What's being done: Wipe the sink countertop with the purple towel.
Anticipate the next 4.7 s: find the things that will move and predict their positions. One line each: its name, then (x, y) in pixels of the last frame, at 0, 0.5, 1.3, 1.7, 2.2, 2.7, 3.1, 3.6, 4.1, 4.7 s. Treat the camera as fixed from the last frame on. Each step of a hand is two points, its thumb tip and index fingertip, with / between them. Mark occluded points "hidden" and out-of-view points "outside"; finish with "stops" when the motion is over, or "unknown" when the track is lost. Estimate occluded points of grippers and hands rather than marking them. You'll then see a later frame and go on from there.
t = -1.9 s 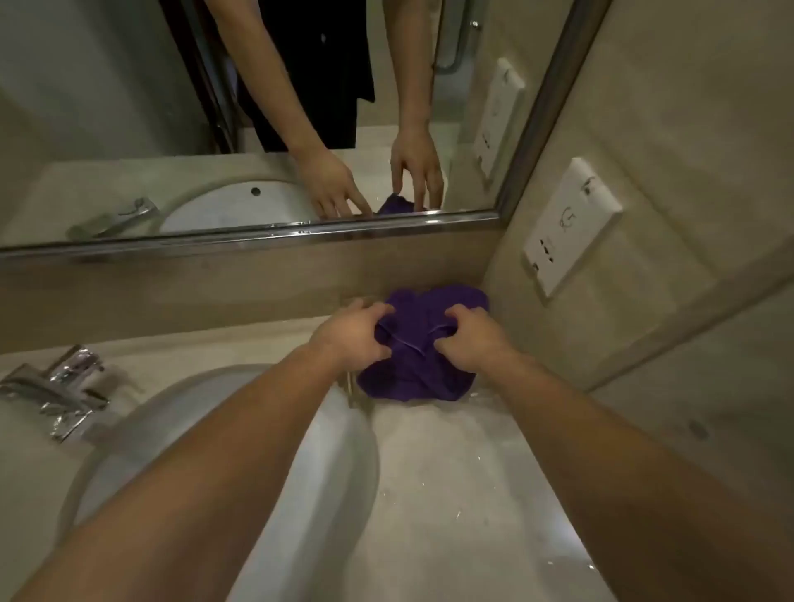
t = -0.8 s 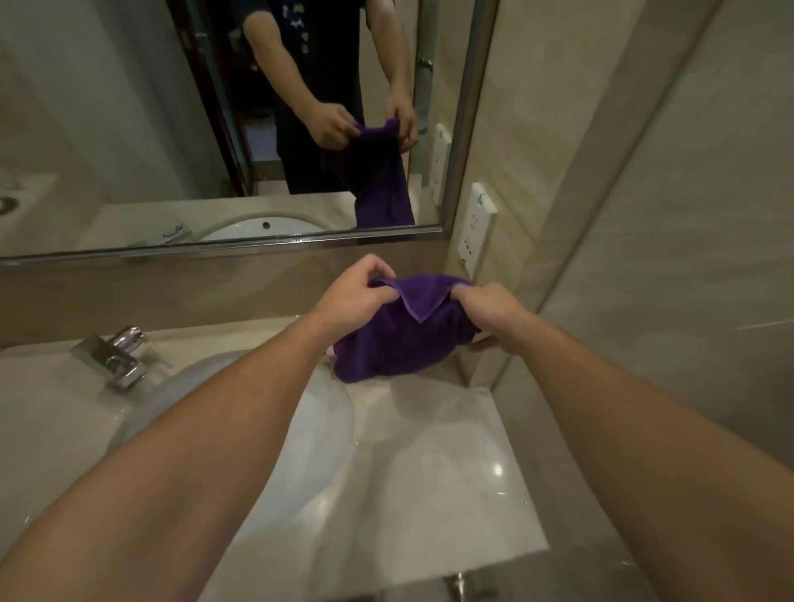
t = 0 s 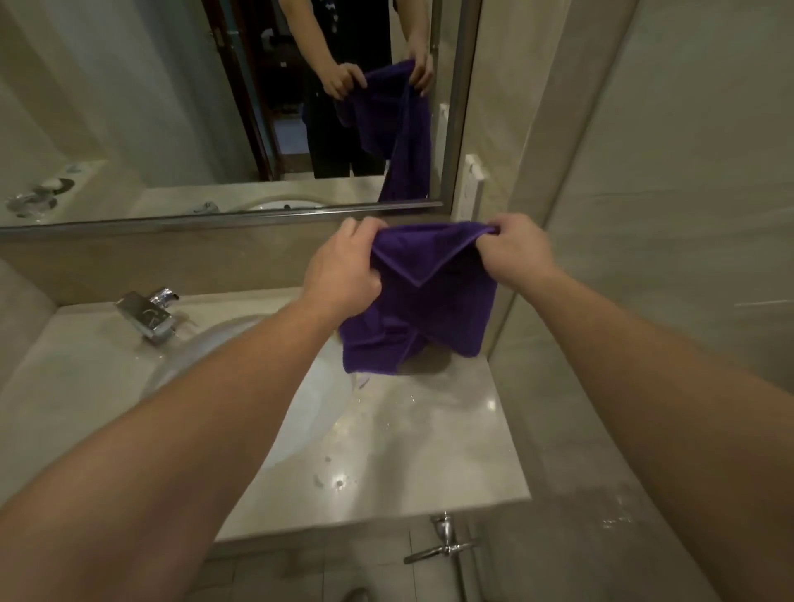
purple towel: (419, 293) (409, 339) (408, 356) (403, 372) (404, 372) (389, 394) (377, 418) (359, 449) (354, 461) (396, 449)
left hand: (372, 269)/(384, 226) (391, 373)/(386, 330) (384, 351)/(382, 351) (361, 365)/(360, 368) (308, 419)/(307, 421) (306, 417)/(305, 409) (308, 413)/(309, 402) (310, 415)/(316, 410) (308, 414)/(313, 410) (317, 418)/(315, 409)
right hand: (483, 239)/(471, 245) (445, 357)/(461, 335) (432, 348)/(433, 351) (385, 384)/(397, 343) (390, 379)/(394, 354) (379, 402)/(376, 376) (364, 427)/(362, 400) (334, 466)/(338, 448) (346, 446)/(361, 461) (379, 462)/(399, 427)

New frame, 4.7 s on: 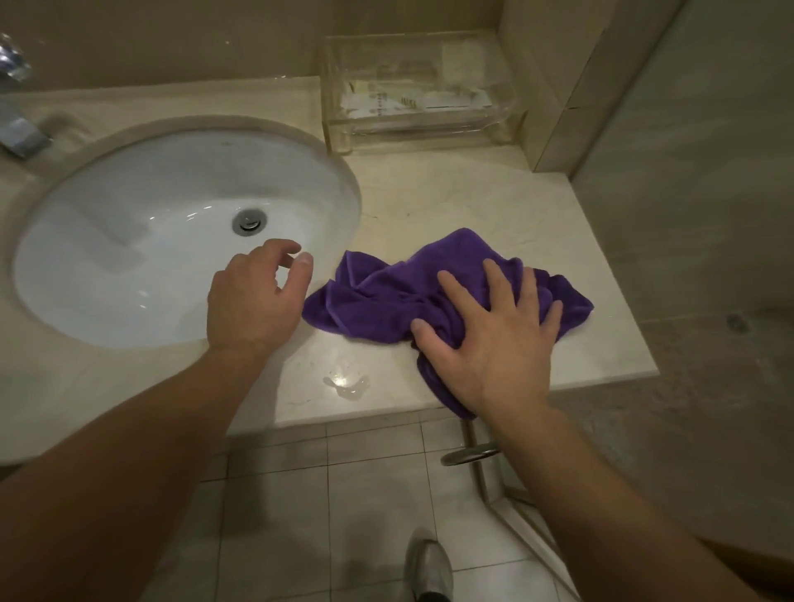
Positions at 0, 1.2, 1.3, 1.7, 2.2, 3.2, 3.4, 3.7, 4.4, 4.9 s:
purple towel: (440, 300) (406, 322) (427, 319) (498, 305) (521, 291) (448, 258) (427, 295) (399, 345) (462, 355) (546, 313)
left hand: (300, 252)/(297, 247) (302, 260)/(304, 247) (309, 260)/(304, 244) (311, 262)/(304, 247) (378, 248)/(357, 245) (363, 239)/(346, 222) (373, 245)/(361, 222) (361, 311)/(376, 288) (430, 330)/(433, 285) (527, 285)/(527, 246)
right hand: (414, 318)/(442, 271) (386, 347)/(403, 313) (410, 341)/(427, 308) (491, 326)/(504, 295) (515, 301)/(525, 287) (426, 268)/(433, 224) (404, 307)/(407, 264) (375, 365)/(376, 317) (445, 381)/(440, 324) (583, 277)/(581, 249)

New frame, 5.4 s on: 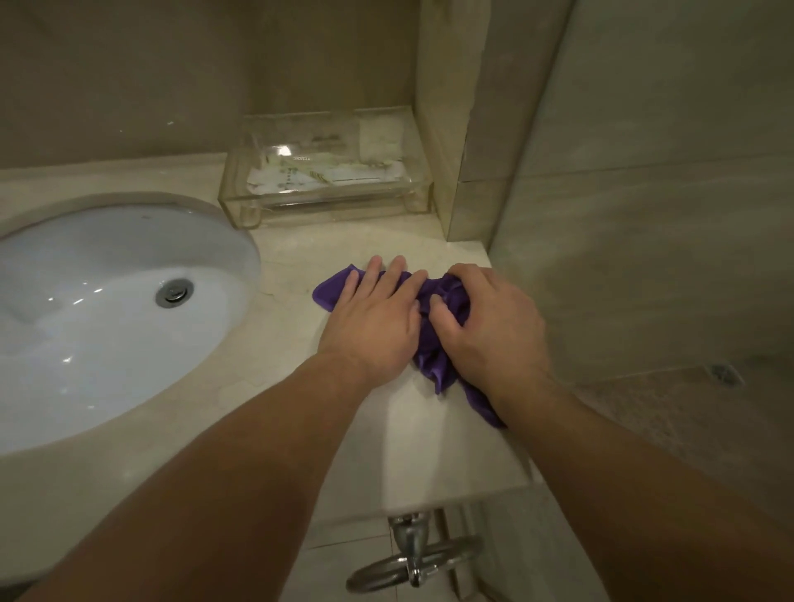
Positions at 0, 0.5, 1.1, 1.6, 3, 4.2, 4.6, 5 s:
purple towel: (429, 325) (409, 271) (369, 242) (344, 237) (330, 361) (128, 471) (32, 499) outside
left hand: (414, 295)/(422, 263) (398, 245)/(406, 220) (347, 243)/(356, 218) (320, 242)/(330, 216) (305, 383)/(315, 337) (89, 509)/(126, 443) outside/(29, 465) outside
right hand: (437, 295)/(448, 275) (415, 248)/(429, 229) (380, 246)/(411, 202) (346, 252)/(370, 209) (360, 394)/(364, 325) (123, 503)/(184, 414) (15, 533)/(90, 433) outside

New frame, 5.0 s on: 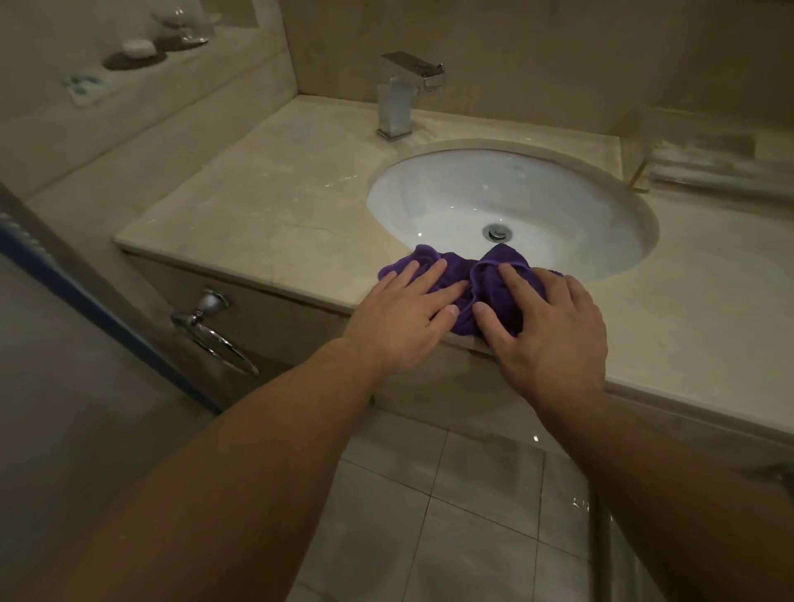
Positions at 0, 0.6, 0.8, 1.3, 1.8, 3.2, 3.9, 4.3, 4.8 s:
purple towel: (474, 290) (389, 270) (352, 261) (308, 242) (287, 224) (274, 188) (295, 162) (305, 152) (311, 143)
left hand: (453, 300)/(466, 271) (368, 284)/(381, 255) (332, 277)/(344, 246) (279, 251)/(291, 225) (245, 215)/(263, 209) (268, 181)/(268, 153) (289, 156)/(290, 133) (298, 145)/(300, 124) (306, 138)/(307, 116)
right hand: (482, 300)/(510, 266) (392, 283)/(421, 243) (354, 274)/(378, 232) (315, 245)/(330, 202) (309, 194)/(315, 203) (296, 174)/(312, 156) (314, 148)/(328, 133) (321, 138)/(334, 124) (324, 130)/(335, 116)

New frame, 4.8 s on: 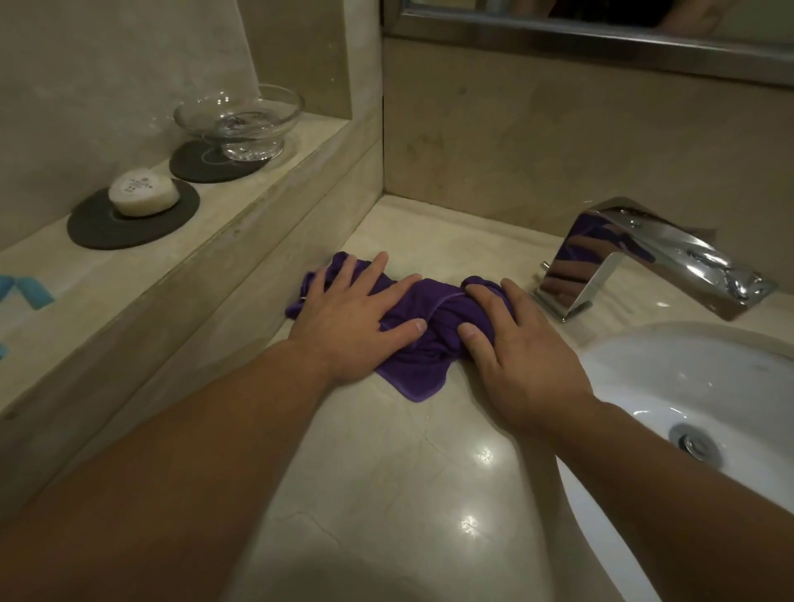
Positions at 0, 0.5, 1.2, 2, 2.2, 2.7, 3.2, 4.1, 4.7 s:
purple towel: (429, 325) (429, 292) (433, 253) (437, 240) (439, 238) (446, 235) (460, 222) (437, 254) (429, 295)
left hand: (423, 319)/(417, 266) (422, 282)/(415, 243) (425, 239)/(414, 209) (430, 224)/(421, 200) (433, 222)/(426, 199) (441, 222)/(427, 198) (451, 243)/(423, 217) (427, 237)/(434, 228) (414, 272)/(444, 255)
right hand: (465, 320)/(471, 278) (458, 280)/(466, 246) (456, 238)/(470, 216) (460, 223)/(477, 210) (461, 224)/(478, 210) (462, 224)/(483, 199) (462, 211)/(500, 215) (428, 256)/(459, 227) (455, 309)/(469, 261)

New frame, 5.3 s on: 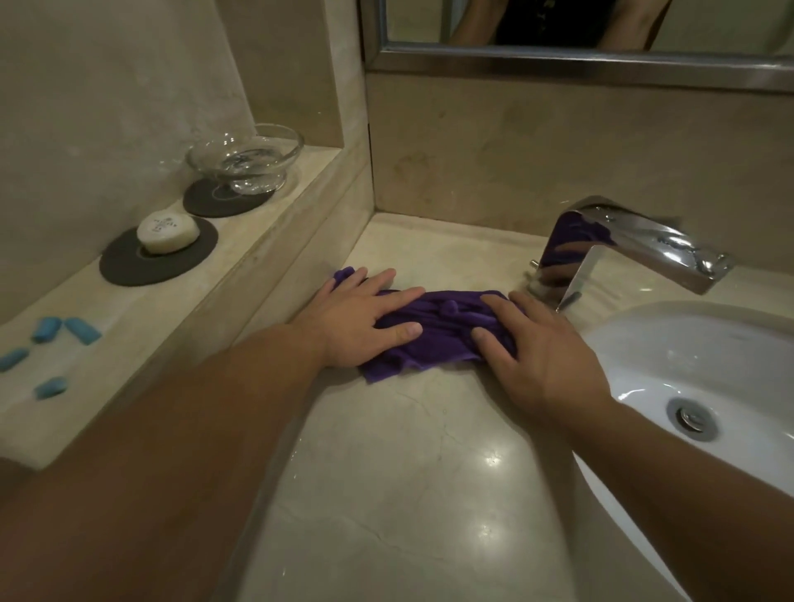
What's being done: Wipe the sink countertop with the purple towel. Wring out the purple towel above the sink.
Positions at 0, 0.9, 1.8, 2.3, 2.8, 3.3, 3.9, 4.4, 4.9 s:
purple towel: (437, 328) (400, 403) (377, 468) (358, 525) (347, 569) outside outside outside hidden
left hand: (420, 325)/(424, 286) (369, 371)/(390, 344) (341, 441)/(370, 398) (322, 493)/(356, 440) (304, 538)/(335, 472) (285, 578)/(317, 506) outside outside unknown
right hand: (478, 323)/(486, 292) (452, 404)/(463, 359) (428, 487)/(446, 427) (418, 556)/(436, 481) outside/(427, 511) outside/(413, 562) outside unknown

